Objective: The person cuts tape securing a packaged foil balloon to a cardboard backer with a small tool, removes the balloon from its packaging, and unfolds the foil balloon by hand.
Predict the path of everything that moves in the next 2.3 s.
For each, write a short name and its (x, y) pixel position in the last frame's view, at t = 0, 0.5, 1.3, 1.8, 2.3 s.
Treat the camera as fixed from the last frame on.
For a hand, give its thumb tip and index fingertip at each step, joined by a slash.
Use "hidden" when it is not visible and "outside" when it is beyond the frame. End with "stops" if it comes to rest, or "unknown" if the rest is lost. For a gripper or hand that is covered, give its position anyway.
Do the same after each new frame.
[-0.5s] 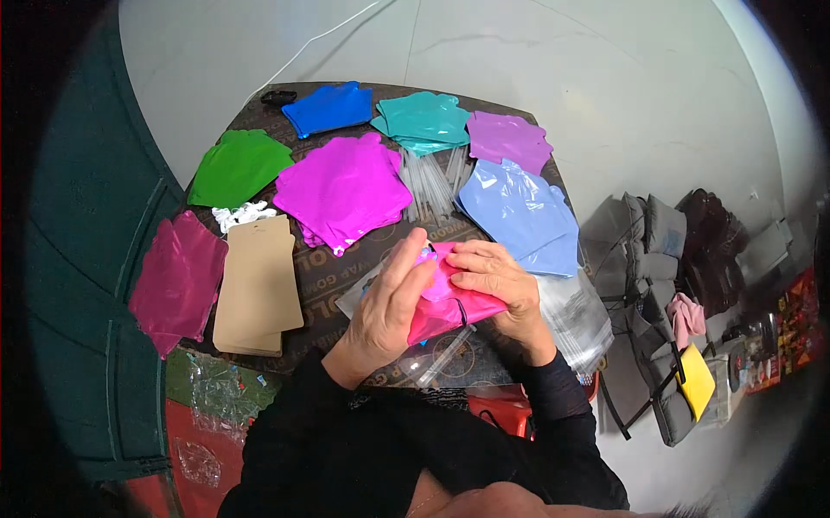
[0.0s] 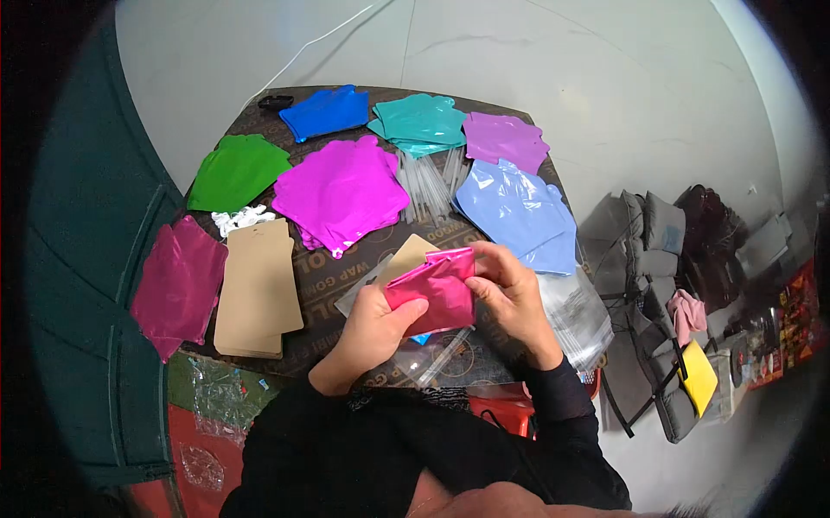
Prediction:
folded pink foil balloon: (434, 294) (440, 343) (439, 362) (433, 391) (432, 390)
left hand: (421, 312)/(431, 289) (424, 344)/(441, 320) (428, 341)/(446, 332) (423, 373)/(439, 365) (415, 364)/(428, 353)
right hand: (469, 284)/(462, 272) (473, 325)/(463, 307) (451, 335)/(447, 321) (441, 356)/(436, 349) (441, 354)/(440, 357)

